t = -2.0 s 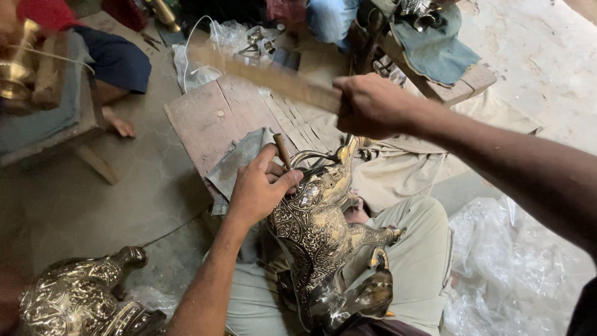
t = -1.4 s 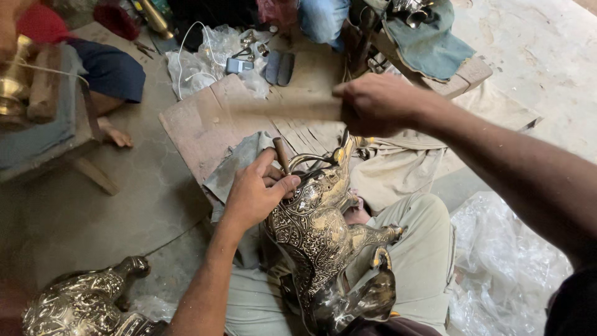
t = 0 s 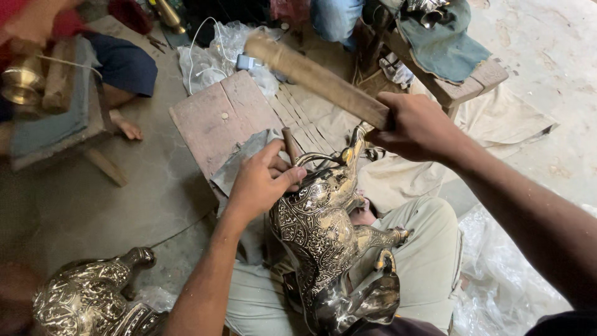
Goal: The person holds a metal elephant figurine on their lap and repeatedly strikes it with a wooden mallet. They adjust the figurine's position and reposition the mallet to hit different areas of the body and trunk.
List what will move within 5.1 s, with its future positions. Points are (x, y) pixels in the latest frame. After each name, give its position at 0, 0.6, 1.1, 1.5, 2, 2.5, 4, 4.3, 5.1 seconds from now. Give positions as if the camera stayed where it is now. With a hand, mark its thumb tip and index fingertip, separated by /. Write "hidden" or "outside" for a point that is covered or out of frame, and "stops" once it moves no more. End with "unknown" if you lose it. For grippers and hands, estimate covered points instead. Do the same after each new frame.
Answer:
wooden mallet stick: (331, 89) (320, 95) (303, 103) (306, 88) (323, 121) (360, 76) (422, 187) (420, 190) (458, 136)
small metal chisel: (292, 147) (294, 155) (293, 156) (296, 157) (298, 159) (300, 158) (312, 169) (322, 173) (322, 171)
left hand: (304, 167)/(292, 158) (305, 177)/(292, 169) (305, 178)/(296, 165) (306, 180)/(297, 166) (305, 185)/(299, 170) (307, 185)/(300, 171) (314, 189)/(317, 161) (315, 190)/(323, 170) (316, 194)/(318, 170)
right hand: (370, 138)/(381, 116) (368, 126)/(354, 99) (373, 129)/(367, 113) (371, 131)/(369, 119) (391, 141)/(388, 133) (380, 144)/(379, 116) (442, 229)/(446, 187) (447, 208)/(423, 165) (430, 190)/(441, 158)

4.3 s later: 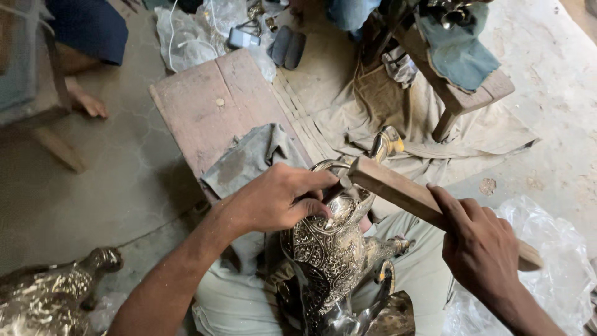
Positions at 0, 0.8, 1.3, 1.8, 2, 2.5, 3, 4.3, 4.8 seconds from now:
wooden mallet stick: (429, 205) (476, 156) (438, 188) (493, 161) (438, 199) (501, 161) (424, 210) (415, 176) (441, 153)
right hand: (455, 225)/(434, 181) (443, 209)/(456, 177) (454, 210)/(451, 185) (445, 216)/(465, 187) (451, 226)/(456, 201) (443, 220)/(457, 186) (460, 226)/(444, 198) (453, 191)/(438, 163) (445, 196)/(450, 164)

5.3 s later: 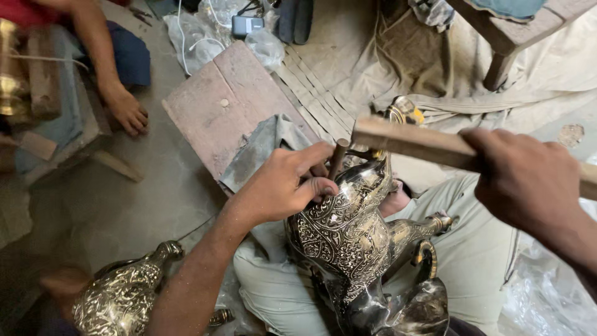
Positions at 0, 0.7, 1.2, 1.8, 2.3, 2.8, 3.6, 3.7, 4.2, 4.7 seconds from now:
wooden mallet stick: (448, 151) (419, 195) (514, 206) (467, 157) (458, 148) (449, 143) (412, 113) (397, 122) (394, 112) (403, 150)
small metal chisel: (337, 160) (294, 196) (326, 155) (348, 166) (348, 162) (343, 156) (343, 155) (342, 155) (341, 157) (331, 151)
left hand: (332, 184)/(334, 156) (317, 203)/(306, 189) (329, 177)/(329, 149) (337, 186)/(349, 158) (340, 182)/(348, 155) (339, 175)/(338, 154) (344, 178)/(330, 166) (343, 178)/(331, 164) (341, 179)/(334, 165) (333, 171)/(326, 156)
right hand: (490, 164)/(474, 144) (451, 224)/(453, 200) (493, 239)/(519, 205) (460, 211)/(477, 181) (451, 193)/(463, 166) (451, 194)/(464, 173) (428, 168)/(436, 144) (437, 163)/(435, 136) (430, 167)/(417, 137) (447, 193)/(444, 161)

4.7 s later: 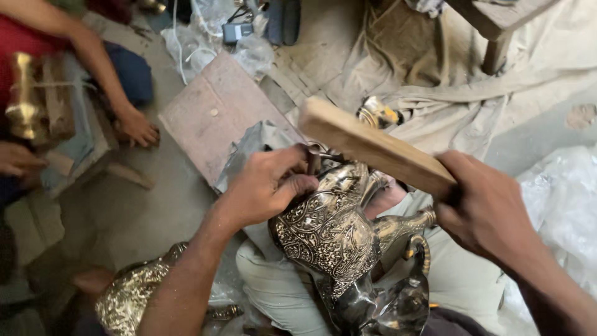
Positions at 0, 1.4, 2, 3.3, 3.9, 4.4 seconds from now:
wooden mallet stick: (392, 156) (328, 135) (335, 98) (424, 68) (375, 135) (491, 222)
small metal chisel: (312, 162) (291, 173) (293, 179) (283, 169) (281, 175) (264, 296)
left hand: (315, 182)/(308, 167) (304, 197)/(293, 182) (302, 201)/(294, 180) (290, 198)/(285, 169) (291, 199)/(281, 177) (288, 302)/(278, 290)
right hand: (438, 200)/(435, 166) (412, 142)/(404, 132) (406, 164)/(409, 129) (427, 162)/(442, 126) (435, 184)/(436, 161) (469, 252)/(483, 243)

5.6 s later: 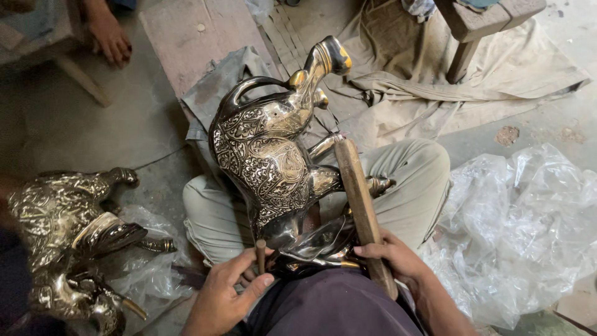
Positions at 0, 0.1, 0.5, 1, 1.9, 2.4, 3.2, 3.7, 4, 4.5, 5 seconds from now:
wooden mallet stick: (364, 215) (363, 213) (401, 207) (474, 178) (243, 116) (247, 129) (239, 126) (269, 111) (297, 131) (270, 112) (256, 79)
small metal chisel: (261, 257) (257, 256) (293, 262) (216, 181) hidden hidden hidden hidden hidden hidden (258, 137)
engraved metal elephant figurine: (278, 171) (276, 167) (289, 177) (295, 169) stops
left hand: (270, 276)/(269, 251) (268, 273)/(266, 251) (298, 278)/(296, 260) (240, 191)/(228, 175) (263, 151)/(249, 141) (257, 154)/(252, 148) (262, 151)/(259, 146) (277, 145)/(267, 125) (270, 147)/(263, 135) (276, 142)/(266, 131) (276, 138)/(260, 116)
right hand: (360, 248)/(356, 236) (356, 247)/(359, 237) (395, 237)/(404, 227) (435, 219)/(460, 207) (350, 116)/(341, 97) (348, 135)/(333, 106) (355, 137)/(342, 108) (372, 143)/(365, 109) (370, 141)/(364, 115) (368, 133)/(361, 105) (368, 131)/(363, 106)

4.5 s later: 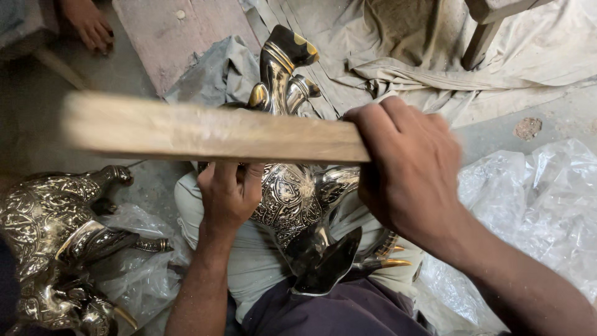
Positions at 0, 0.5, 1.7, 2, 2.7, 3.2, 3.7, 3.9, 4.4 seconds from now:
wooden mallet stick: (247, 135) (227, 96) (234, 205) (220, 208) (257, 185) (232, 199) (237, 197) (242, 187) (243, 181)
small metal chisel: hidden (239, 155) (238, 172) (235, 170) (235, 168) (235, 165) (237, 167) hidden hidden
left hand: (262, 155)/(249, 143) (260, 154)/(239, 131) (268, 171)/(249, 154) (250, 162)/(240, 156) (273, 171)/(252, 157) (258, 160)/(245, 150) (261, 160)/(242, 148) (259, 168)/(249, 152) (260, 172)/(249, 154)
right hand: (366, 153)/(356, 124) (366, 150)/(359, 123) (338, 174)/(334, 149) (341, 173)/(338, 155) (349, 169)/(372, 143) (353, 168)/(365, 153) (358, 182)/(366, 161) (360, 176)/(368, 156) (364, 166)/(370, 146)

